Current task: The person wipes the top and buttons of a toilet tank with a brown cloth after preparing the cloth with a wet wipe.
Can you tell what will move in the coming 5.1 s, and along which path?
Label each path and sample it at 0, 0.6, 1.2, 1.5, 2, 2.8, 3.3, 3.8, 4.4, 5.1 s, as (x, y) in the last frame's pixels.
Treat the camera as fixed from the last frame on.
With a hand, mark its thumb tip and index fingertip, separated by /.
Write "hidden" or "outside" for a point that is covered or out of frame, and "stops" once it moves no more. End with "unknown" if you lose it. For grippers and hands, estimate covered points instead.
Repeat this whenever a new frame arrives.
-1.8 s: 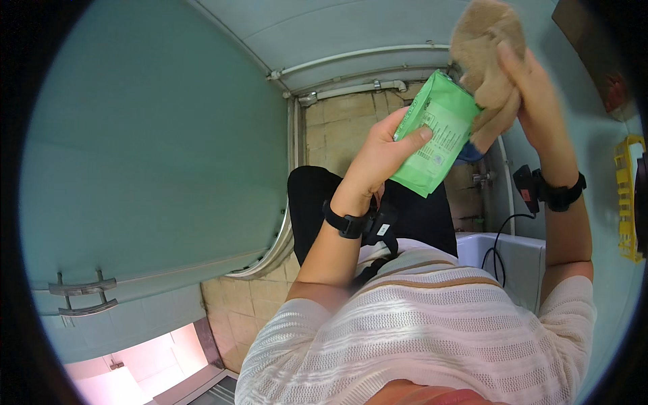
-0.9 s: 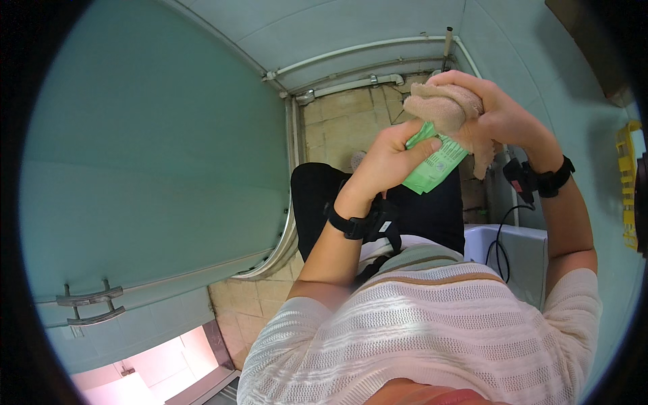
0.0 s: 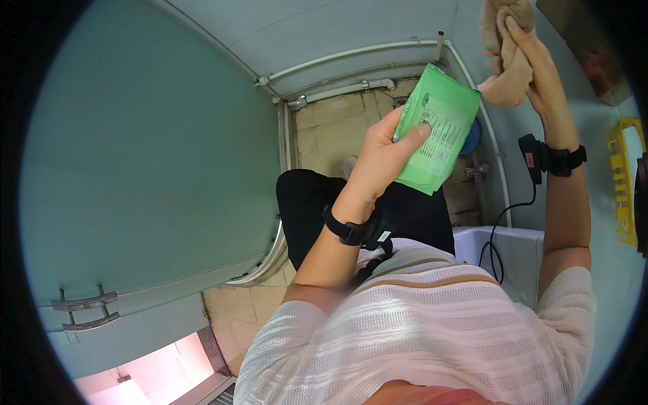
green wet wipes pack: (437, 129) (432, 128) (379, 93) (357, 93) (336, 85) (370, 88) (325, 84) (393, 73) (349, 85) (365, 85)
brown cloth: (506, 53) (460, 82) (413, 102) (400, 143) (417, 120) (435, 147) (425, 113) (439, 117) (439, 112) (439, 125)
left hand: (429, 131)/(431, 113) (431, 129)/(432, 110) (375, 96)/(384, 83) (344, 100)/(362, 89) (318, 94)/(332, 73) (355, 95)/(379, 80) (323, 97)/(339, 75) (402, 112)/(409, 94) (357, 92)/(371, 75) (401, 108)/(393, 91)
right hand: (513, 28)/(499, 23) (455, 87)/(442, 49) (429, 121)/(411, 89) (424, 146)/(399, 142) (435, 87)/(415, 92) (416, 129)/(408, 90) (438, 82)/(418, 79) (418, 114)/(413, 79) (443, 74)/(421, 85) (424, 115)/(416, 100)

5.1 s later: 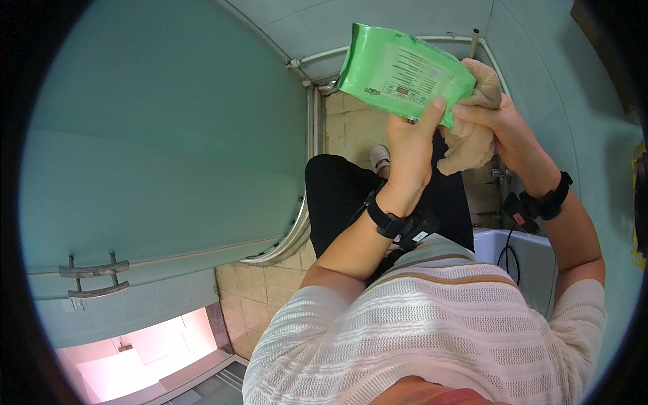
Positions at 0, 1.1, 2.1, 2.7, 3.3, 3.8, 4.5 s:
green wet wipes pack: (404, 74) (399, 75) (365, 71) (408, 76) (381, 71) (419, 81) (400, 92)
brown cloth: (474, 122) (489, 111) (515, 86) (477, 139) (462, 124) (477, 148) (454, 119)
left hand: (439, 100)/(431, 83) (422, 95)/(420, 82) (391, 83)/(388, 71) (444, 102)/(433, 88) (411, 82)/(407, 70) (434, 93)/(435, 85) (433, 101)/(439, 94)
right hand: (460, 110)/(452, 94) (485, 77)/(473, 77) (524, 52)/(509, 52) (458, 107)/(454, 73) (472, 111)/(449, 100) (456, 129)/(451, 121) (450, 118)/(445, 91)

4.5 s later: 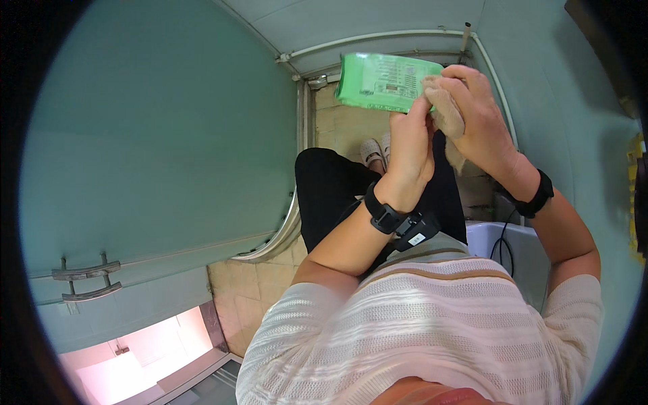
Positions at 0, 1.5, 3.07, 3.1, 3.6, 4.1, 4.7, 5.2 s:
green wet wipes pack: (392, 82) (394, 95) (404, 120) (404, 120) (415, 117) (412, 67) (405, 46) (409, 55)
brown cloth: (447, 109) (463, 116) (478, 94) (478, 96) (484, 110) (472, 109) (510, 77) (489, 89)
left hand: (425, 91)/(431, 84) (432, 97)/(435, 94) (415, 102)/(422, 86) (413, 100)/(420, 86) (418, 102)/(423, 90) (413, 96)/(404, 74) (411, 75)/(414, 58) (411, 76)/(424, 66)
right hand: (443, 108)/(437, 81) (453, 108)/(448, 80) (466, 110)/(453, 75) (465, 115)/(451, 77) (477, 116)/(459, 84) (453, 94)/(449, 64) (511, 60)/(493, 38) (472, 99)/(474, 64)

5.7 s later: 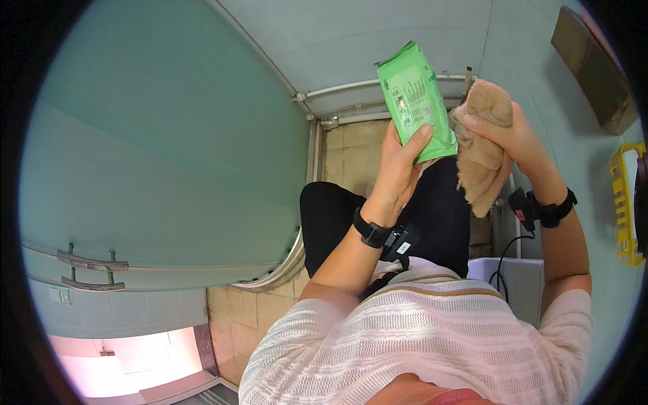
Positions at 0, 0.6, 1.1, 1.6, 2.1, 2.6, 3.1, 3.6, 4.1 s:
green wet wipes pack: (416, 102) (432, 116) (396, 102) (391, 99) (407, 105) (410, 92) (429, 47) outside hidden
brown cloth: (484, 144) (505, 132) (461, 142) (456, 156) (470, 168) (470, 156) (484, 122) hidden hidden
left hand: (427, 124)/(425, 111) (440, 141)/(432, 122) (413, 121)/(409, 113) (411, 118)/(401, 113) (419, 122)/(412, 118) (412, 116)/(408, 106) (412, 80)/(409, 65) (471, 4)/outside unknown
right hand: (467, 123)/(465, 113) (492, 88)/(487, 91) (445, 148)/(451, 122) (439, 159)/(440, 130) (456, 153)/(450, 140) (449, 144)/(453, 120) (466, 83)/(463, 74) unknown

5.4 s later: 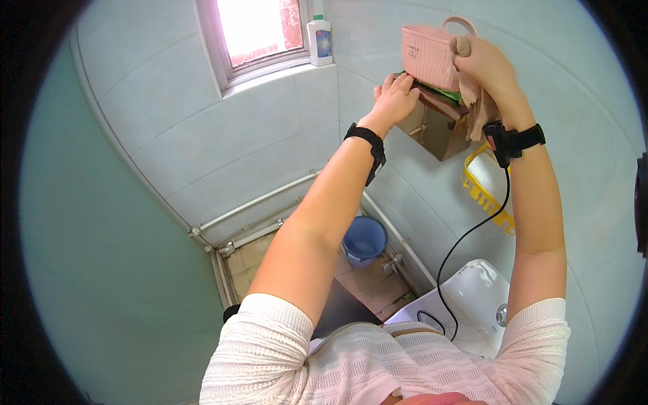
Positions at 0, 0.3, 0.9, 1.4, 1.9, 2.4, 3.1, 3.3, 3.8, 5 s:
brown cloth: (475, 93) (481, 98) (369, 176) (344, 212) (343, 224) (329, 225) (345, 230) (340, 228) (334, 235) (361, 256)
left hand: (417, 91)/(411, 77) (402, 86)/(395, 75) (356, 167)/(357, 157) (315, 198)/(314, 198) (295, 210)/(300, 213) (270, 212)/(287, 206) (305, 225)/(313, 220) (291, 219)/(299, 218) (269, 221)/(273, 224) (382, 240)/(375, 227)
right hand: (458, 54)/(458, 46) (459, 54)/(463, 42) (376, 130)/(369, 123) (365, 186)/(360, 185) (373, 203)/(369, 199) (366, 214)/(366, 215) (373, 200)/(366, 197) (374, 206)/(373, 203) (377, 210)/(376, 210) (361, 230)/(357, 210)

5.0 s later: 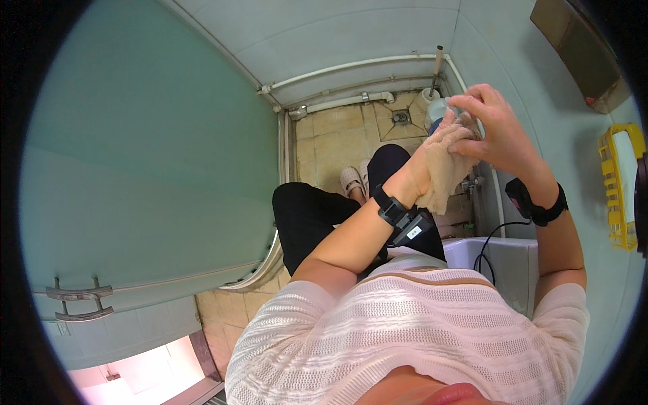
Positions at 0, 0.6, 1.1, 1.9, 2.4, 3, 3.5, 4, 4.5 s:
brown cloth: (444, 164) (450, 131) (450, 132) (446, 146) (426, 134) (560, 4) outside (607, 73) hidden
left hand: (476, 156)/(475, 135) (440, 113)/(435, 106) (425, 105)/(414, 102) (445, 142)/(444, 122) (410, 91)/(438, 100) (424, 83)/(460, 79) (402, 86)/(433, 80) (426, 90)/(450, 89) (418, 91)/(440, 89)
right hand: (456, 131)/(460, 103) (455, 122)/(472, 124) (462, 121)/(471, 137) (465, 120)/(450, 109) (421, 144)/(423, 94) (572, 34)/outside (527, 4)/outside unknown

